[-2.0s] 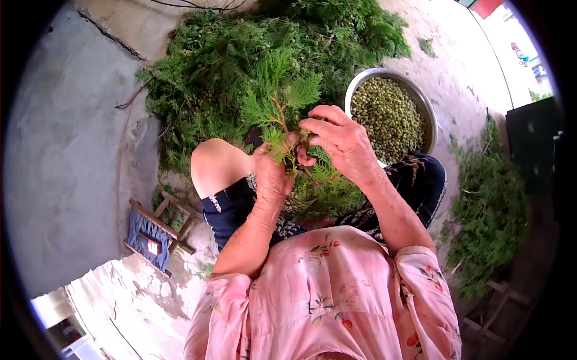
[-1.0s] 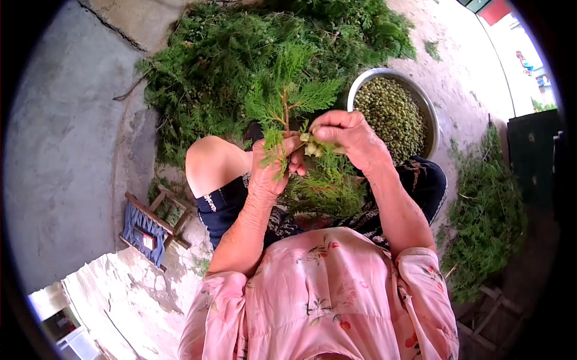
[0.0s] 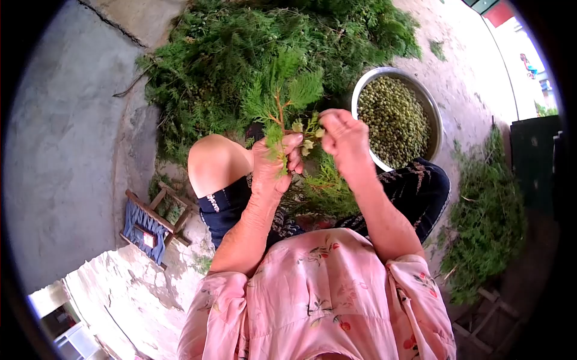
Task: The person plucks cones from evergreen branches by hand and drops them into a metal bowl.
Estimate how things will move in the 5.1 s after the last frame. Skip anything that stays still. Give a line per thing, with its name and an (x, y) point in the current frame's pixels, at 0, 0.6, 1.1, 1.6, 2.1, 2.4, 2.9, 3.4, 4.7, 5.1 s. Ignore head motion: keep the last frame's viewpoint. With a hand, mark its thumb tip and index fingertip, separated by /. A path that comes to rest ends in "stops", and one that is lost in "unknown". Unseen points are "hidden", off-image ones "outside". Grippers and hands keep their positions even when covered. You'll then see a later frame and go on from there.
handful of green cones: hidden hidden hidden (334, 139) (333, 141) (332, 143) (317, 140) (322, 144) (395, 110) hidden
left hand: (298, 137)/(294, 141) (298, 135)/(293, 140) (294, 133)/(294, 137) (290, 129)/(290, 131) (293, 135)/(294, 137) (287, 129)/(288, 131) (295, 131)/(295, 137) (289, 132)/(289, 137) (287, 122)/(293, 126) (298, 123)/(298, 125)
right hand: (323, 119)/(320, 121) (320, 127)/(320, 127) (306, 130)/(307, 118) (333, 123)/(330, 115) (310, 133)/(309, 131) (330, 125)/(324, 125) (303, 138)/(303, 132) (315, 138)/(308, 129) (402, 101)/(398, 103) (406, 105)/(404, 104)

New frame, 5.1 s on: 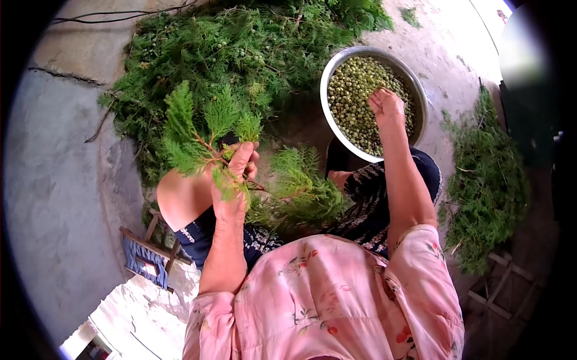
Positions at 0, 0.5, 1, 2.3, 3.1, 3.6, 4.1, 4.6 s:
long evergreen branch with reddish stem: (239, 173) (249, 181) (236, 183) (269, 122) (293, 77) (309, 59) (311, 70) (536, 167)
left hand: (247, 147)/(249, 147) (254, 158)/(260, 162) (230, 151)/(239, 153) (176, 129)/(202, 117) (307, 182)/(301, 149) (322, 192)/(308, 157) (302, 182)/(300, 167) (303, 196)/(303, 179)
right hand: (379, 88)/(377, 86) (270, 153)/(265, 151) (347, 113)/(341, 110) (330, 158)/(330, 158) (339, 152)/(341, 160) (352, 138)/(352, 148) (363, 121)/(370, 142) (529, 188)/(525, 184)

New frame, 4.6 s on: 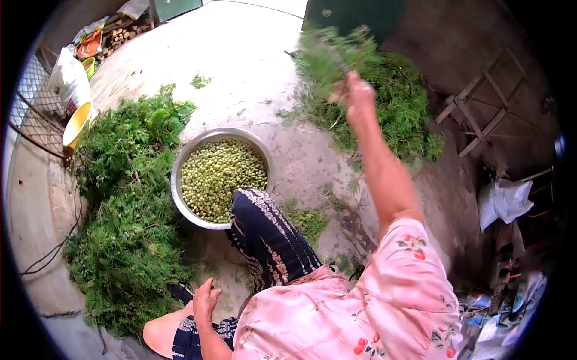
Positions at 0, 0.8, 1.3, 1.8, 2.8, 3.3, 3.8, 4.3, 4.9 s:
evergreen branch with pale green cones: hidden hidden hidden hidden hidden (112, 246) (109, 247) (83, 262) (68, 265)
left hand: (221, 291)/(212, 281) (162, 311)/(159, 306) (184, 359)/(173, 358) (134, 332)/(135, 335) (110, 295)/(112, 292) (133, 269)/(131, 267) (124, 268)/(122, 268) (109, 274)/(110, 274) (98, 280)/(95, 278)
right hand: (351, 77)/(346, 81) (157, 205)/(166, 216) (155, 295)/(156, 294) (159, 290)/(158, 290) (140, 282)/(142, 281) (111, 236)/(112, 233) (112, 234)/(110, 228) (75, 237)/(71, 231) (50, 237)/(47, 229)

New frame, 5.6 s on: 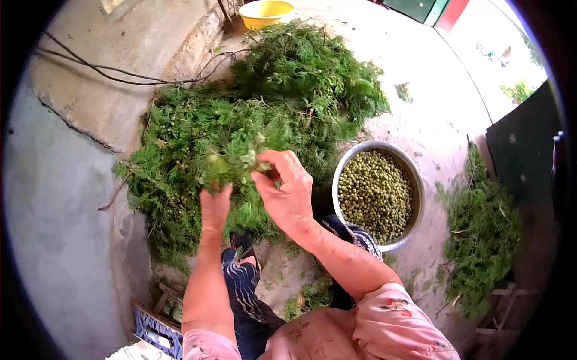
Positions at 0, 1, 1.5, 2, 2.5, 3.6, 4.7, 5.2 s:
evergreen branch with pale green cones: (243, 171) (318, 167) (310, 176) (286, 187) (274, 180) (265, 192) (258, 191) (267, 194)
small evergreen sprig: (219, 178) (235, 159) (210, 163) hidden hidden hidden hidden hidden
handful of green cones: hidden hidden hidden hidden hidden hidden (283, 181) (295, 193)
left hand: (228, 184)/(228, 181) (209, 148)/(196, 142) (280, 180)/(280, 170) (288, 182)/(287, 176) (269, 177)/(262, 176) (265, 180)/(263, 174) (255, 170)/(256, 171) (263, 178)/(261, 177)
right hand: (259, 173)/(264, 160) (337, 147)/(338, 134) (347, 141)/(335, 123) (314, 153)/(302, 133) (307, 145)/(308, 131) (272, 178)/(270, 162) (285, 145)/(282, 147) (268, 177)/(268, 171)

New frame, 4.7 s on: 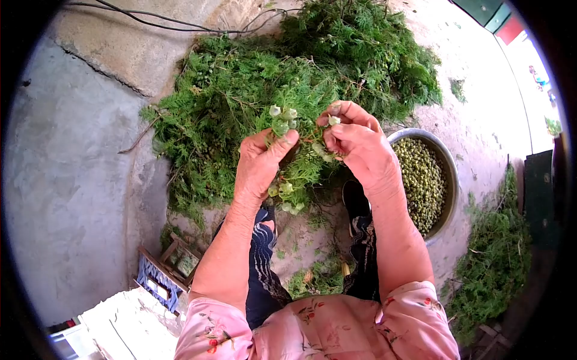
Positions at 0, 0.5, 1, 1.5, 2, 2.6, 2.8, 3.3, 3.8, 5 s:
evergreen branch with pale green cones: (296, 157) (304, 163) (310, 171) (310, 168) (312, 170) (311, 170) (312, 173) (315, 172) (310, 172) (297, 166)
handful of green cones: (328, 151) (339, 168) hidden hidden hidden hidden hidden hidden hidden (397, 154)
left hand: (296, 132)/(297, 132) (304, 142)/(302, 140) (305, 145)/(311, 144) (306, 146)/(315, 138) (312, 145)/(311, 145) (304, 138)/(308, 136) (306, 144)/(299, 133) (305, 153)/(301, 143) (310, 157)/(307, 148) (284, 147)/(287, 134)
right hand: (339, 110)/(335, 110) (311, 143)/(311, 135) (319, 140)/(312, 133) (336, 123)/(321, 124) (324, 138)/(320, 119) (318, 133)/(316, 129) (328, 133)/(318, 134) (340, 130)/(329, 123) (324, 136)/(316, 136) (397, 130)/(389, 132)

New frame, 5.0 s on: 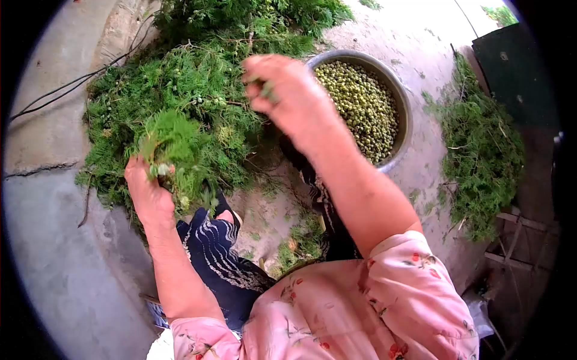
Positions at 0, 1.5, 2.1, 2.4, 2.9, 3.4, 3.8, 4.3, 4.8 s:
evergreen branch with pale green cones: (176, 162) (300, 295) (292, 280) (280, 266) (271, 255) (268, 268) (273, 274) (267, 267) (257, 258)
left hand: (152, 154)/(151, 139) (293, 287)/(290, 280) (276, 269)/(278, 262) (253, 261)/(255, 254) (255, 260)/(251, 243) (260, 259)/(253, 253) (270, 266)/(265, 260) (262, 259)/(259, 257) (245, 248)/(239, 244)
right hand: (250, 65)/(246, 72) (295, 293)/(286, 284) (295, 265)/(275, 253) (291, 250)/(280, 239) (273, 259)/(272, 253) (280, 251)/(277, 242) (271, 254)/(268, 247) (289, 229)/(286, 227) (254, 236)/(250, 237)

